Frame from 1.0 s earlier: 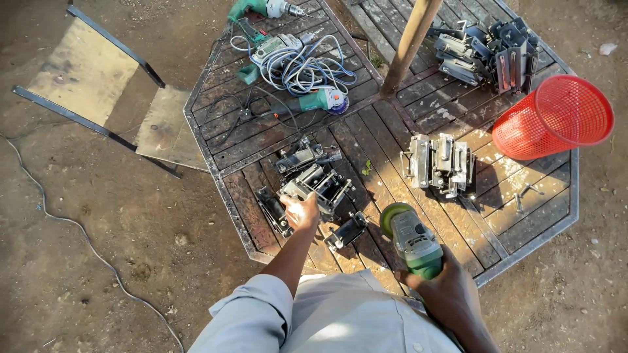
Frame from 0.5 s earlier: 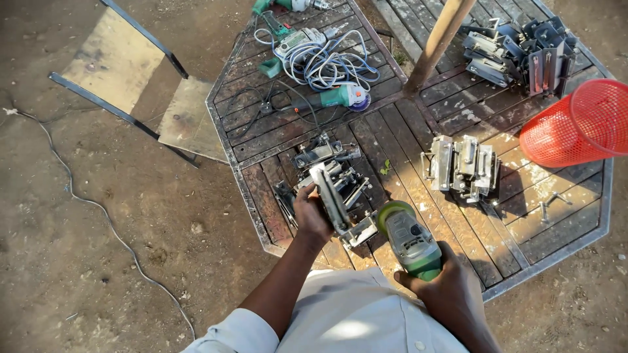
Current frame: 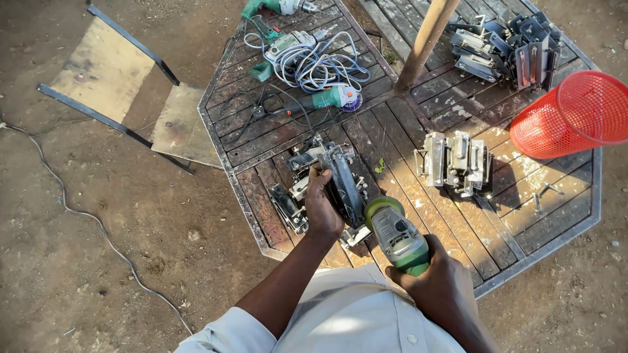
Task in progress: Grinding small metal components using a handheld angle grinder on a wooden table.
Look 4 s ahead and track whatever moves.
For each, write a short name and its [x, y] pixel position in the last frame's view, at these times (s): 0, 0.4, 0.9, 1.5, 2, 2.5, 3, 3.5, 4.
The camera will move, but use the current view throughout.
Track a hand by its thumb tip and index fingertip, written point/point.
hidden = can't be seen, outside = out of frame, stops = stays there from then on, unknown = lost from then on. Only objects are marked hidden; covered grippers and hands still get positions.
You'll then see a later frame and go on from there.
green and grey angle grinder with yellow-green disc: [397, 237] [405, 238] [406, 239] [414, 225] [423, 213] stops
dark rectangular metal component: [344, 187] [352, 190] [345, 189] [367, 217] [370, 226] [370, 223] stops
left hand: [328, 174]/[316, 165] [338, 175]/[324, 168] [327, 174]/[324, 173] [355, 188]/[351, 181] [369, 194]/[376, 199] [368, 192]/[371, 190] [367, 190]/[372, 194] stops
right hand: [388, 272]/[416, 251] [393, 271]/[422, 257] [393, 273]/[422, 259] [396, 261]/[425, 252] [406, 245]/[437, 239] stops

